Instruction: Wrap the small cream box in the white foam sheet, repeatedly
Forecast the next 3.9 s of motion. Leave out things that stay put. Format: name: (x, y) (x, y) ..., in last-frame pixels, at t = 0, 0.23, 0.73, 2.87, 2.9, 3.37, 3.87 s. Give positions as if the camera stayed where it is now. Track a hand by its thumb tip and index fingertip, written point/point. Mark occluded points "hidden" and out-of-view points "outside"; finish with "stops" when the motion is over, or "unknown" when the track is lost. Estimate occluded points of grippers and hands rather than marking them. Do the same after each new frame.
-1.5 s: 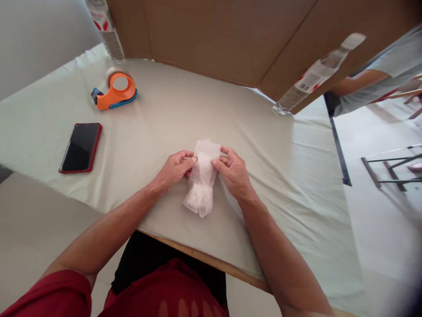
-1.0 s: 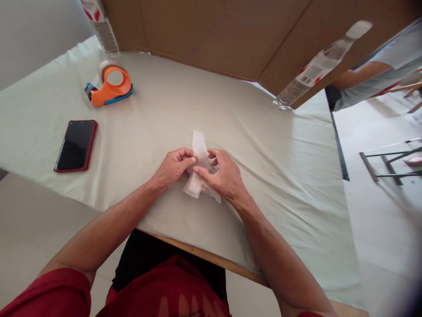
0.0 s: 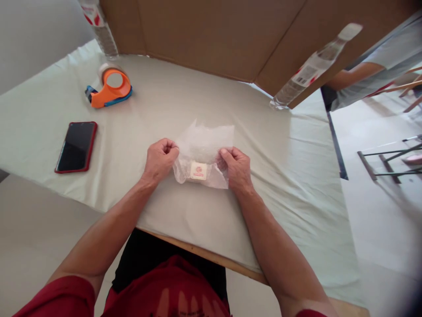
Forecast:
white foam sheet: (206, 156) (205, 151) (204, 154) (198, 162) stops
left hand: (177, 150)/(177, 151) (171, 148)/(172, 150) (174, 144)/(174, 143) unknown
right hand: (221, 148)/(220, 154) (229, 149)/(232, 147) (230, 149)/(233, 146) stops

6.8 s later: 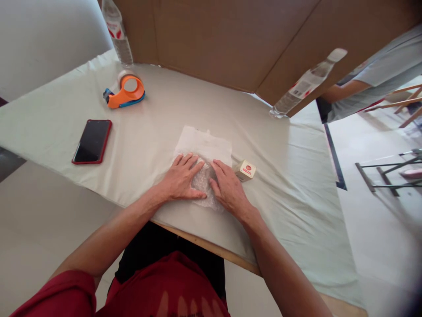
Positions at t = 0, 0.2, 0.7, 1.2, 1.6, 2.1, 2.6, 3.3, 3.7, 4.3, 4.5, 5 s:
small cream box: (246, 171) (246, 171) (246, 171) (246, 171) (246, 171) (246, 171) (246, 171) (245, 171) (230, 166) (201, 168) stops
left hand: (206, 196)/(203, 163) (204, 197)/(201, 164) (200, 180)/(201, 158) (200, 185)/(199, 158) (192, 191)/(193, 159) (189, 194)/(192, 160) (192, 184)/(196, 163) (196, 194)/(203, 167) (194, 183)/(200, 157) (181, 179)/(196, 156) (181, 180)/(194, 155) (179, 177)/(193, 153)
right hand: (212, 179)/(208, 163) (209, 178)/(207, 163) (208, 178)/(207, 164) (208, 178)/(207, 164) (208, 178)/(207, 164) (207, 179)/(207, 164) (208, 179)/(207, 164) (239, 173)/(247, 157) (226, 174)/(231, 156) (201, 178)/(201, 157) stops

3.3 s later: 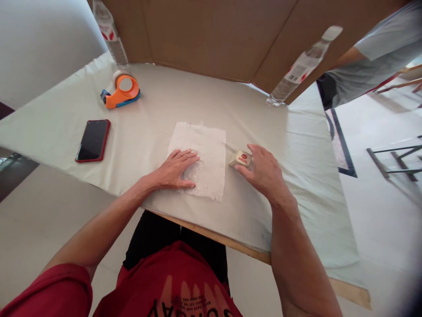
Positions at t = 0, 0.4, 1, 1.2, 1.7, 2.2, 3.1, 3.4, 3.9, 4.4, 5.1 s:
white foam sheet: (198, 159) (198, 159) (197, 158) (197, 157) (196, 158) (197, 157) (197, 157) (198, 156) (198, 146) (198, 144) (196, 147)
small cream box: (241, 160) (224, 155) (198, 159) (198, 159) (198, 160) (197, 160) (196, 161) (197, 161) (197, 159) (198, 160) (197, 165)
left hand: (194, 185)/(200, 159) (191, 174)/(196, 149) (179, 171)/(191, 148) (178, 172)/(190, 147) (176, 169)/(189, 145) (176, 168)/(189, 145) (178, 191)/(189, 182) (185, 179)/(187, 181) (189, 164)/(190, 166) (192, 160)/(191, 163) (194, 160)/(191, 164)
right hand: (235, 163)/(243, 146) (220, 162)/(224, 145) (198, 169)/(197, 149) (199, 170)/(197, 150) (200, 171)/(197, 150) (198, 170)/(197, 150) (199, 171)/(199, 149) (200, 170)/(198, 151) (206, 180)/(204, 154) (205, 163)/(207, 166) (205, 162)/(207, 166)

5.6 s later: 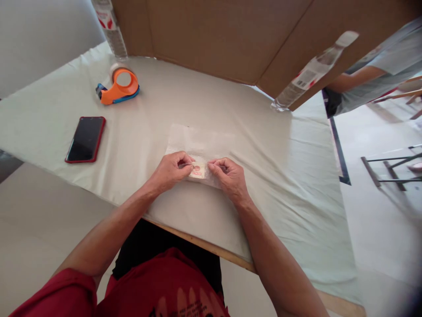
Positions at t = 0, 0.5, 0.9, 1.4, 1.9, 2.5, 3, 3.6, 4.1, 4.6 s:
left hand: (193, 167)/(190, 168) (193, 167)/(191, 164) (187, 168)/(188, 159) (171, 165)/(168, 155) (174, 165)/(165, 168) (187, 162)/(182, 161) (190, 163)/(188, 163) (189, 161)/(186, 161) (193, 160)/(189, 161) (187, 169)/(197, 165)
right hand: (209, 165)/(212, 169) (216, 164)/(215, 163) (195, 176)/(192, 173) (192, 176)/(188, 169) (191, 175)/(189, 170) (192, 175)/(188, 166) (195, 176)/(189, 163) (194, 175)/(191, 160) (196, 175)/(193, 157) (200, 176)/(194, 156)

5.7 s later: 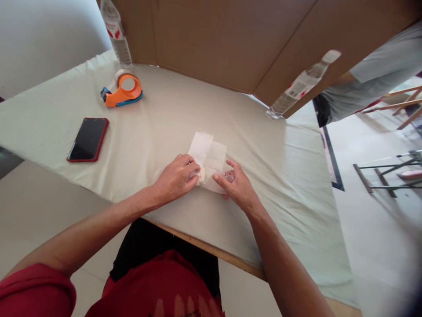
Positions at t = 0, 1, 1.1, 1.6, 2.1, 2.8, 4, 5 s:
white foam sheet: (208, 161) (205, 159) (205, 158) (205, 159) (200, 156) (197, 155) (199, 156) (200, 156)
left hand: (194, 174)/(198, 173) (195, 174)/(199, 172) (195, 174)/(199, 172) (196, 173)/(201, 173) (195, 174)/(201, 173) (191, 173)/(195, 163) (193, 173)/(193, 172) (196, 171)/(197, 170)
right hand: (212, 174)/(223, 160) (208, 172)/(220, 155) (208, 172)/(219, 154) (209, 168)/(220, 154) (202, 163)/(215, 150) (202, 172)/(203, 154) (203, 175)/(201, 154) (210, 170)/(205, 154)

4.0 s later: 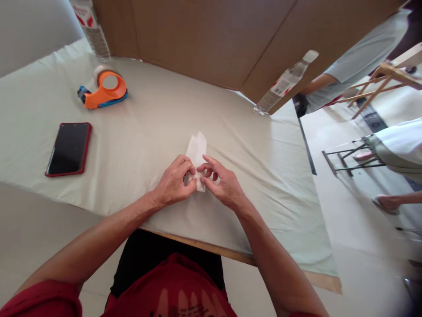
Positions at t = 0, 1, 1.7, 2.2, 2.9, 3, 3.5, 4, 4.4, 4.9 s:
white foam sheet: (197, 159) (198, 159) (198, 161) (198, 160) (199, 161) (198, 160) (200, 160) (199, 166) (199, 168) (198, 177)
left hand: (192, 178)/(192, 176) (196, 175)/(196, 174) (195, 176)/(196, 171) (198, 176)/(202, 168) (197, 176)/(202, 171) (198, 176)/(201, 170) (196, 174)/(200, 169) (193, 173)/(190, 171) (194, 172)/(187, 157) (192, 176)/(190, 166)
right hand: (202, 178)/(199, 156) (209, 172)/(203, 157) (206, 167)/(197, 154) (206, 166)/(197, 154) (196, 152)/(199, 153) (197, 152)/(199, 154) (196, 152)/(195, 149) (197, 160)/(197, 162) (196, 166)/(197, 169) (202, 179)/(192, 173)

